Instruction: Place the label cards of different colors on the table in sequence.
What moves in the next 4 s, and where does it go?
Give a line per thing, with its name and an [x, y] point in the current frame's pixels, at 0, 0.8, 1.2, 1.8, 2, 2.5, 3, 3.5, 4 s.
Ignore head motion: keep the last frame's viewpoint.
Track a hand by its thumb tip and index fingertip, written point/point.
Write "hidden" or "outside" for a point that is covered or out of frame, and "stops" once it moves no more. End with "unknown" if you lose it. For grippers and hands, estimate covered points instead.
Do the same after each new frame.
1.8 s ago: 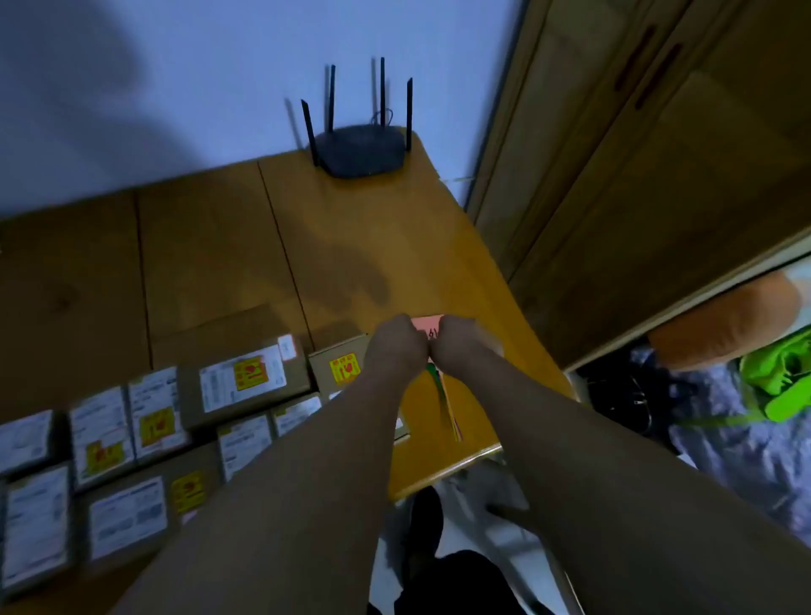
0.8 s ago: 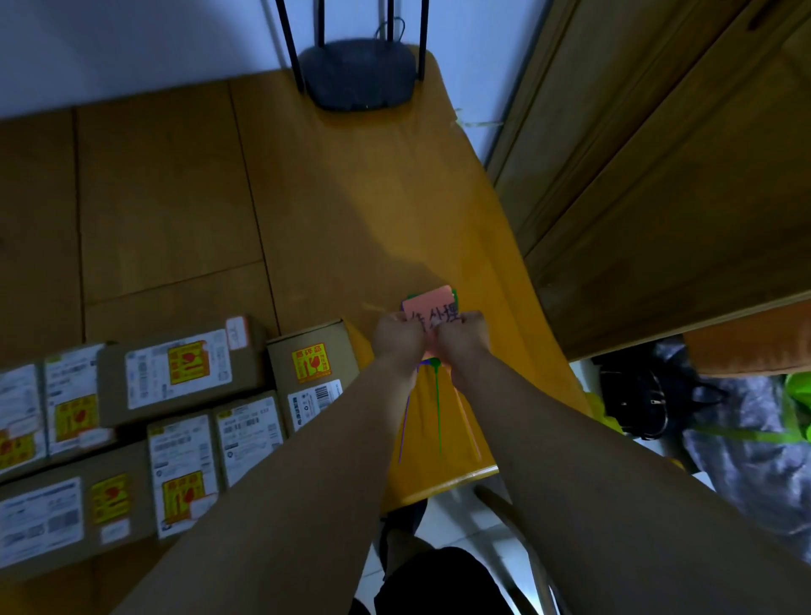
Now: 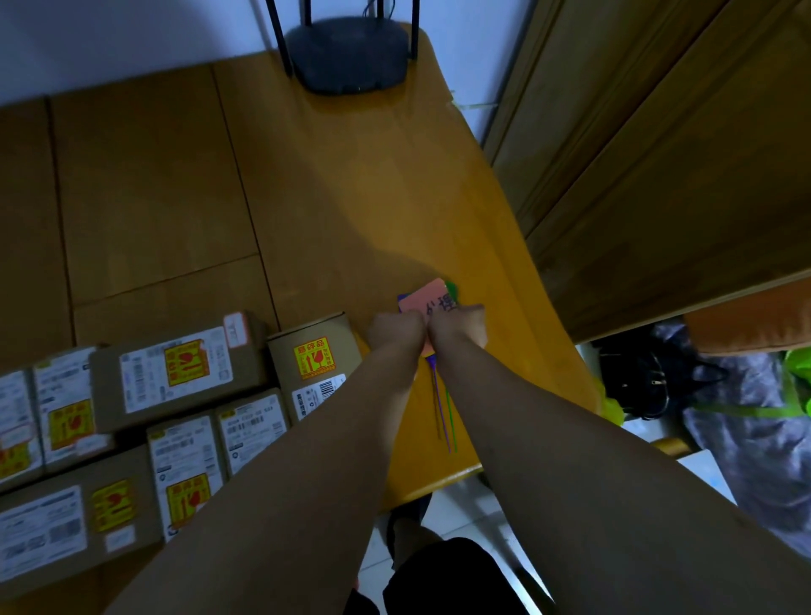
pink label card: [427, 302] [408, 259] [211, 207] outside outside outside outside outside outside
yellow label card: hidden [409, 256] [236, 190] outside outside outside outside outside outside
green label card: [449, 294] [436, 252] [238, 189] outside outside outside outside outside outside
left hand: [417, 327]/[416, 326] [382, 272]/[379, 268] [164, 253]/[159, 239] outside outside outside outside outside outside
right hand: [439, 316]/[458, 315] [413, 266]/[411, 261] [189, 224]/[195, 206] outside outside outside outside outside outside

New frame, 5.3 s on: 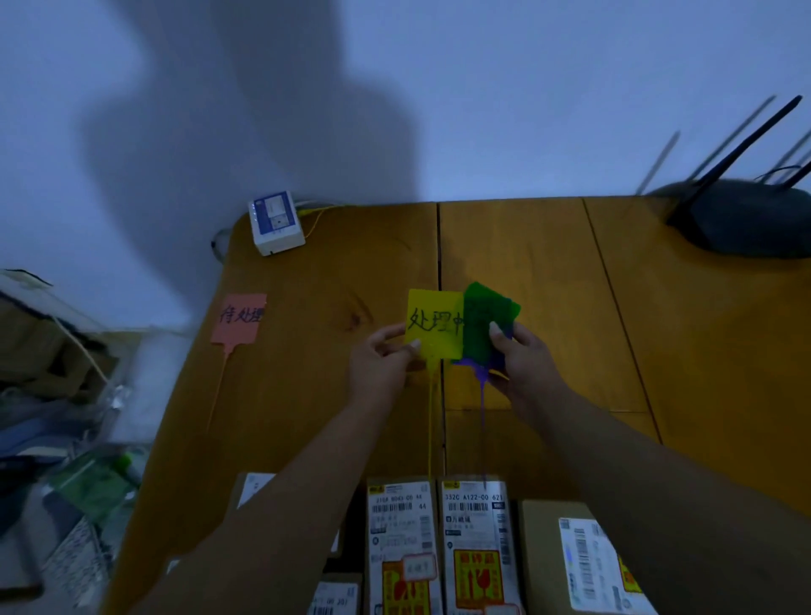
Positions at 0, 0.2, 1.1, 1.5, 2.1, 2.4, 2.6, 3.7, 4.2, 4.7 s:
yellow label card: [435, 323] [421, 310] [444, 319] stops
green label card: [488, 325] [513, 328] [535, 326] [560, 310] [646, 297] [686, 313] [649, 322] [615, 323] stops
purple label card: [483, 345] [518, 345] [545, 345] [574, 335] [733, 312] [773, 328] [770, 344] outside outside outside
left hand: [416, 345]/[407, 327] [407, 331]/[395, 320] [459, 355]/[443, 321] [546, 336]/[532, 327] [636, 326]/[624, 325] [676, 343]/[671, 344] [637, 345]/[636, 346] [787, 348]/[763, 343] outside/[788, 338] outside/[779, 333]
right hand: [490, 326]/[485, 317] [527, 327]/[525, 319] [553, 327]/[545, 319] [589, 315]/[574, 307] [711, 305]/[689, 298] [762, 332]/[741, 321] [768, 350]/[751, 336] outside/[787, 344] outside outside

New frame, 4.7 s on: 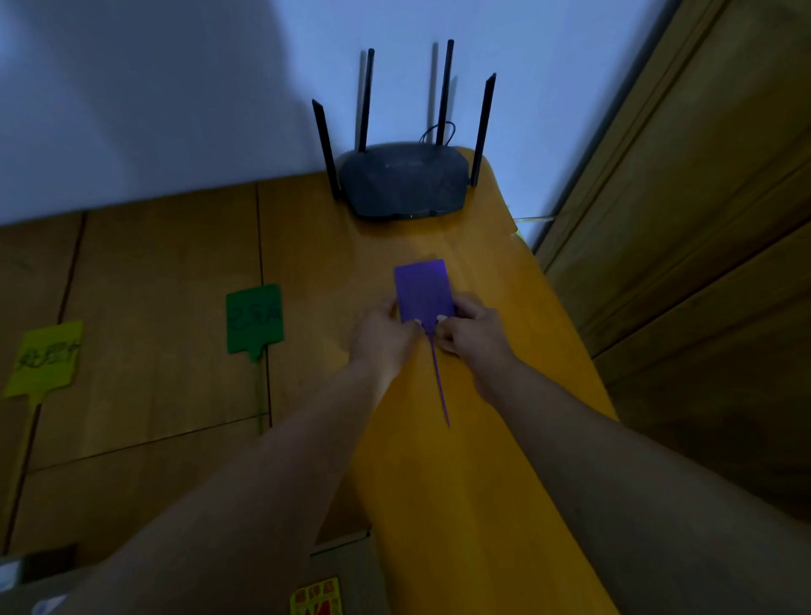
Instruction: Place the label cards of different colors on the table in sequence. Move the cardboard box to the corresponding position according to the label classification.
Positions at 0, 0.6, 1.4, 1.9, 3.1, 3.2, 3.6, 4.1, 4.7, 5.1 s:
flat brown power adapter box: [329, 588] [329, 588] [329, 588] [329, 588] [66, 437] [43, 440] [271, 421] [536, 383] [519, 347] [523, 347]
left hand: [423, 318]/[409, 295] [319, 403]/[328, 387] outside/[317, 557] outside/[351, 511] outside outside outside [459, 400]/[464, 392] [458, 356]/[452, 348] [339, 365]/[339, 354]
right hand: [439, 325]/[433, 309] [341, 404]/[334, 400] outside/[359, 614] [412, 599]/[419, 585] [127, 561]/[252, 435] [111, 573]/[241, 445] [414, 514]/[453, 426] [608, 389]/[636, 367] [580, 345]/[603, 327] [415, 361]/[424, 361]

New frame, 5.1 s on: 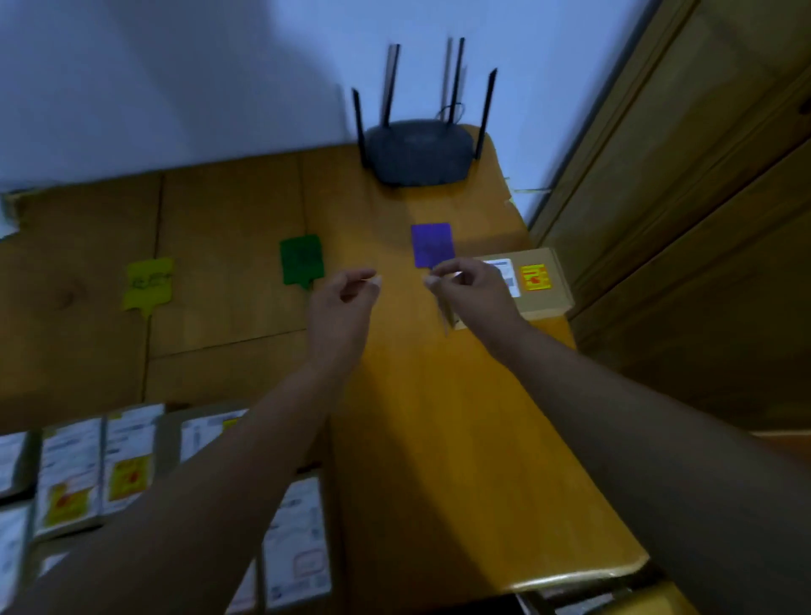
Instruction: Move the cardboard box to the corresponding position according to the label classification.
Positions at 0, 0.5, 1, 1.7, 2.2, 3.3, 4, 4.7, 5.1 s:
large brown cardboard box: [213, 437] [213, 437] [221, 444] [56, 347] outside [237, 321] [350, 316] [336, 329] [336, 329]
left hand: [378, 277]/[377, 272] [169, 430]/[176, 414] [171, 476]/[169, 459] outside outside [169, 336]/[187, 309] [321, 332]/[310, 308] [242, 375]/[249, 358] [147, 506]/[194, 495]
right hand: [427, 279]/[432, 281] [206, 417]/[263, 385] [241, 450]/[287, 402] [138, 369]/[192, 361] [34, 384]/[91, 301] [245, 359]/[286, 328] [361, 333]/[375, 328] [277, 368]/[293, 362] [214, 505]/[260, 470]

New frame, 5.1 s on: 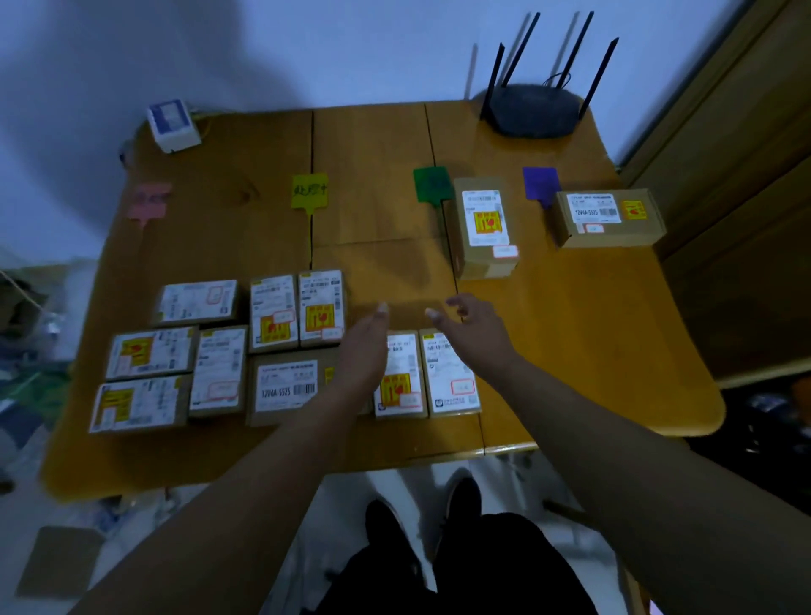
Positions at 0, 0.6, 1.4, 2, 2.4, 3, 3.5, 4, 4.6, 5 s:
small box with fragile sticker: [399, 374] [399, 364] [371, 246] [352, 180] [420, 220] [490, 314] [489, 310] [501, 303] stops
small box with white shipping label: [450, 372] [449, 361] [441, 246] [434, 174] [496, 217] [543, 311] [538, 306] [546, 299] stops
left hand: [386, 303]/[392, 319] [384, 354]/[386, 339] [352, 249]/[340, 211] [316, 186]/[312, 148] [395, 223]/[384, 192] [483, 323]/[473, 301] [486, 313]/[465, 296] [418, 264]/[405, 256] [263, 312]/[258, 306] [264, 314]/[264, 315]
right hand: [429, 310]/[445, 304] [447, 352]/[469, 342] [467, 254]/[469, 234] [463, 187]/[472, 154] [521, 210]/[523, 194] [556, 297]/[557, 297] [552, 291]/[557, 286] [434, 253]/[436, 266] [310, 309]/[342, 290] [325, 303]/[344, 301]

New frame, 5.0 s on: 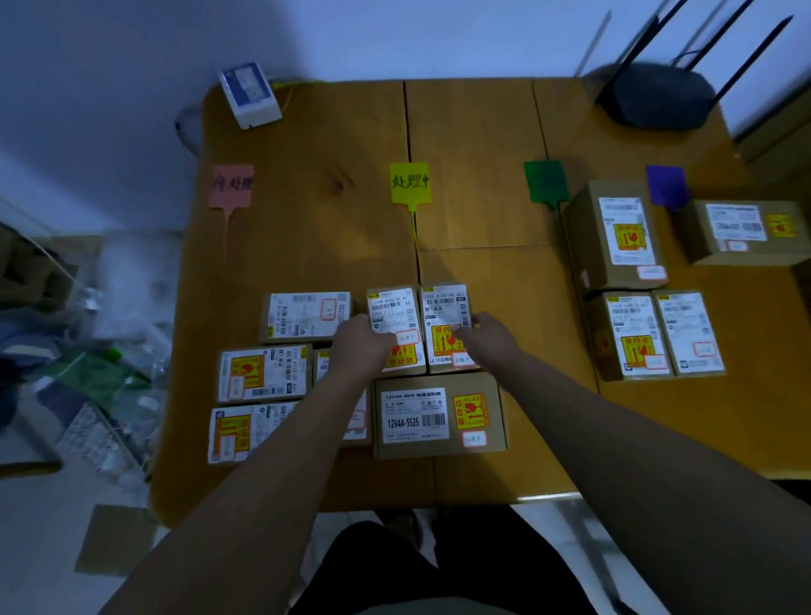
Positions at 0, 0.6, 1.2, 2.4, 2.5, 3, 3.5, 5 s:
small box with fragile sticker: [395, 330] [400, 272] [342, 107] [455, 239] [457, 232] [451, 228] [451, 228] hidden
small box with fragile sticker: [449, 326] [463, 273] [453, 95] [509, 237] [508, 233] [499, 226] [499, 226] hidden
flat brown power adapter box: [438, 413] [438, 413] [438, 413] [438, 413] [438, 413] [438, 413] [438, 413] [446, 254]
left hand: [391, 337]/[386, 334] [393, 275]/[366, 249] [321, 121]/[297, 64] [443, 259]/[431, 237] [441, 253]/[431, 229] [434, 247]/[408, 223] [430, 298]/[427, 280] [385, 278]/[349, 250]
right hand: [454, 324]/[466, 319] [470, 277]/[490, 272] [502, 114]/[519, 102] [520, 245]/[515, 237] [517, 240]/[512, 232] [520, 221]/[531, 208] [454, 302]/[449, 303] [538, 238]/[536, 230]

